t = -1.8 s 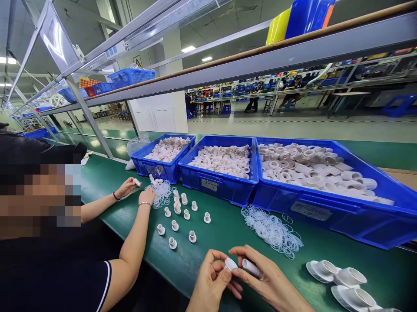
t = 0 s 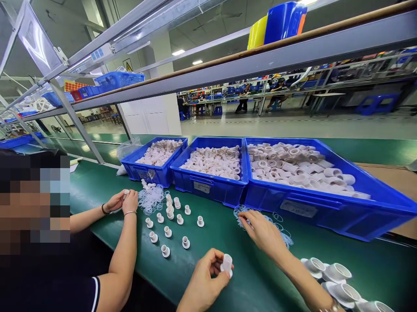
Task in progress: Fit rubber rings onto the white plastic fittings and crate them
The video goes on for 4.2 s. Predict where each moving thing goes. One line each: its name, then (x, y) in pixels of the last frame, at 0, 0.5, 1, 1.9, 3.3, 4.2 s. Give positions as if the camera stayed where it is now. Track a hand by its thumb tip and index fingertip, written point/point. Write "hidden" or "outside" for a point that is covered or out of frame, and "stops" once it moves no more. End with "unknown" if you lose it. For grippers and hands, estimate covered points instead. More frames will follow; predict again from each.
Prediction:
white plastic fitting: (226, 265) (221, 272) (215, 281) (213, 264) hidden (180, 230)
left hand: (232, 272)/(231, 265) (152, 199)/(157, 196) (220, 280)/(209, 272) (215, 266)/(213, 257) (180, 229)/(185, 229) (135, 200)/(148, 202)
right hand: (240, 221)/(237, 223) (242, 220)/(243, 222) (232, 239)/(234, 238) (220, 264)/(225, 273) (235, 227)/(235, 235) (208, 168)/(209, 165)

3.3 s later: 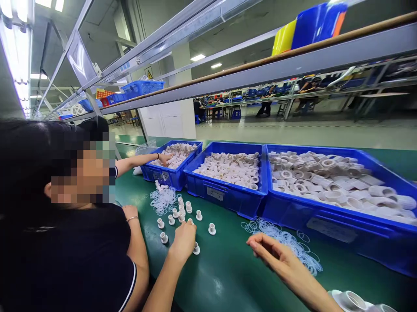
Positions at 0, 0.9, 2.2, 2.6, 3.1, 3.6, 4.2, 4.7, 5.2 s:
white plastic fitting: hidden hidden hidden hidden hidden hidden (293, 259) (290, 267) (278, 298)
left hand: (191, 231)/(197, 233) (151, 198)/(163, 201) (234, 258)/(240, 260) (234, 264)/(237, 263) (261, 286)/(260, 292) (233, 266)/(238, 271) (243, 275)/(245, 273) (251, 281)/(247, 272) (247, 284)/(245, 277)
right hand: (251, 237)/(250, 246) (224, 173)/(225, 170) (240, 268)/(230, 258) (263, 249)/(249, 248) (254, 255)/(250, 252) unknown

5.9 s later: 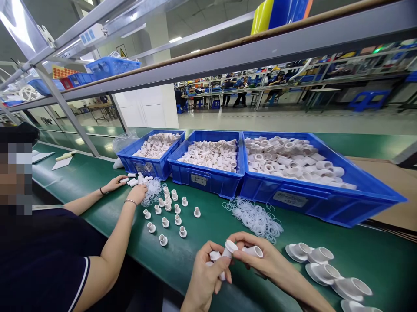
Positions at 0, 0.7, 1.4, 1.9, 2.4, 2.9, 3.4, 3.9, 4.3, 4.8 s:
white plastic fitting: (230, 249) (204, 213) (188, 192) stops
white plastic fitting: (215, 257) (214, 250) (213, 243) (222, 244) (221, 246) (226, 247) (201, 220) (184, 202) stops
white plastic fitting: hidden hidden (203, 261) (206, 253) (206, 255) (206, 258) (206, 207) (217, 230) (229, 252) (219, 242)
white plastic fitting: (253, 251) (274, 242) (256, 240) (244, 238) (248, 254) (249, 249) (264, 243) (270, 247) (249, 255) (243, 247)
white plastic fitting: hidden (274, 259) hidden hidden hidden hidden (266, 262) (268, 261) hidden hidden
left hand: (230, 255)/(226, 257) (202, 189)/(199, 185) (220, 239)/(214, 236) (226, 246)/(220, 231) (224, 246)/(220, 242) (226, 249)/(221, 247) (209, 209)/(210, 209) (191, 220)/(191, 223) (226, 234)/(233, 240) (221, 240)/(221, 235)
right hand: (232, 249)/(228, 248) (254, 231)/(252, 239) (243, 214)/(238, 215) (226, 232)/(225, 238) (228, 248)/(231, 256) (227, 247)/(225, 247) (242, 235)/(245, 245) (248, 237)/(246, 240) (231, 248)/(230, 254) (237, 203)/(237, 207)

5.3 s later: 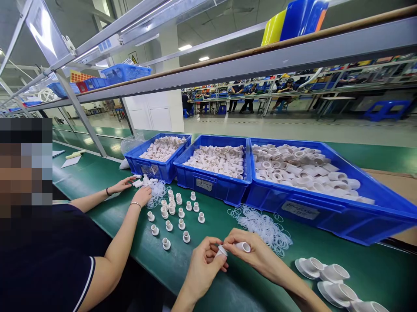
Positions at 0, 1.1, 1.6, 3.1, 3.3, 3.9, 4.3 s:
white plastic fitting: (221, 253) (224, 258) (193, 220) stops
white plastic fitting: (243, 247) (256, 257) (260, 259) (217, 251) (222, 248) (221, 247) (223, 252)
white plastic fitting: hidden (263, 279) (267, 281) hidden (249, 242) (248, 245) (247, 252)
translucent rubber ring: hidden hidden hidden (232, 217) (229, 231) (225, 241) (225, 241)
left hand: (226, 253)/(223, 243) (221, 251)/(218, 249) (202, 226)/(206, 221) (220, 246)/(218, 237) (227, 246)/(222, 232) (225, 244)/(222, 239) (229, 253)/(226, 243)
right hand: (225, 243)/(227, 253) (235, 254)/(233, 261) (241, 250)/(241, 258) (235, 218)/(236, 223) (231, 230)/(232, 237) (228, 234)/(229, 239) (227, 241)/(229, 250)

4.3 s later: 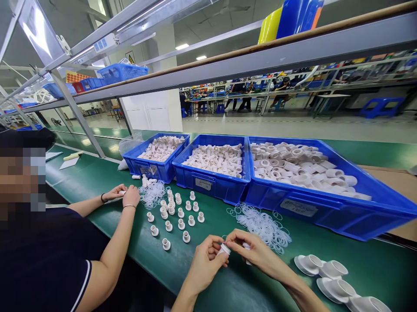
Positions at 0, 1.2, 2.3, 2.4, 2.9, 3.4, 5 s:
white plastic fitting: (223, 251) (208, 284) (154, 249) (153, 245) stops
white plastic fitting: (247, 250) (238, 282) (256, 272) (244, 279) (213, 263) (217, 266) (183, 256)
translucent rubber ring: hidden (225, 239) (225, 239) (225, 239) (226, 238) (219, 256) hidden
translucent rubber ring: (225, 240) (211, 277) hidden hidden hidden hidden hidden
left hand: (229, 252)/(226, 242) (204, 270)/(207, 272) (168, 250)/(167, 242) (195, 262)/(193, 251) (214, 259)/(217, 257) (220, 266)/(215, 248) (161, 222)/(155, 227)
right hand: (227, 240)/(229, 249) (213, 271)/(216, 275) (245, 239)/(237, 240) (233, 248)/(226, 249) (229, 236)/(224, 235) (219, 252)/(223, 260) (222, 186)/(220, 191)

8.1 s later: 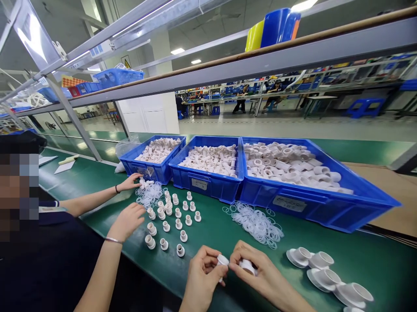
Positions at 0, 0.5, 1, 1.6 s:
white plastic fitting: (222, 263) (225, 259) (232, 266) (200, 237)
white plastic fitting: (247, 266) (245, 258) (253, 253) (247, 267)
left hand: (196, 247)/(190, 244) (226, 264)/(219, 257) (228, 260)/(228, 260) (246, 269)/(248, 256)
right hand: (228, 261)/(234, 273) (226, 255)/(224, 258) (239, 248)/(239, 256) (242, 248)/(239, 263)

